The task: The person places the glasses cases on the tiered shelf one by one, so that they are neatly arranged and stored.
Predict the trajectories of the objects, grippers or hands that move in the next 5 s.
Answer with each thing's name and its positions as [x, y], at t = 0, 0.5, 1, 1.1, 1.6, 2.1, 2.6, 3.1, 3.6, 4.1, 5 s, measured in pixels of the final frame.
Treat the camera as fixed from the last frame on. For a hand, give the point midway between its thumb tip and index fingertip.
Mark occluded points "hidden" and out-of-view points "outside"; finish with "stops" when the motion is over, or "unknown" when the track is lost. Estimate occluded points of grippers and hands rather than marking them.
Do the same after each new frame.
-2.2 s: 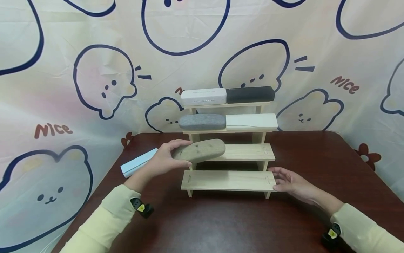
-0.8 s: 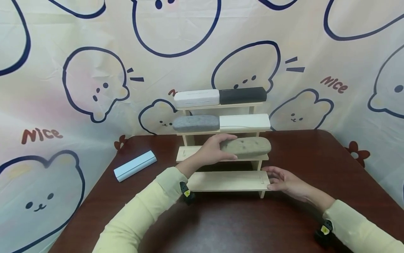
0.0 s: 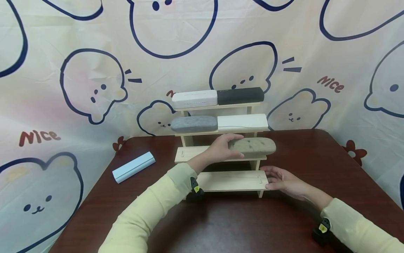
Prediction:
left hand: [240, 146] [240, 146] [241, 146] [240, 146] [240, 147] [239, 147] [235, 147] [226, 148] [211, 153] [188, 156] [135, 155]

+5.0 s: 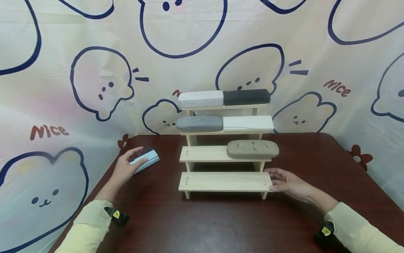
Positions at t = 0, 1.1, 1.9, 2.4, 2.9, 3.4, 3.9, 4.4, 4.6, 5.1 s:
light blue glasses case: [140, 163] [138, 164] [139, 163] [139, 163] [139, 163] [137, 162] [138, 161] [141, 159] [142, 157] [146, 155]
left hand: [140, 153] [124, 163] [128, 167] [128, 167] [129, 167] [126, 164] [126, 162] [128, 161] [129, 159] [132, 157]

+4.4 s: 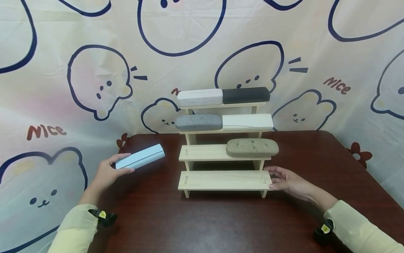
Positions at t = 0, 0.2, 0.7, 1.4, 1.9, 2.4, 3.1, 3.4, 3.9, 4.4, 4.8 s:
light blue glasses case: [140, 158] [141, 156] [145, 155] [159, 152] [173, 149] [183, 149] [194, 149] [197, 149] [200, 149] stops
left hand: [127, 160] [128, 159] [131, 157] [146, 153] [160, 150] [169, 149] [181, 149] [183, 148] [187, 149] stops

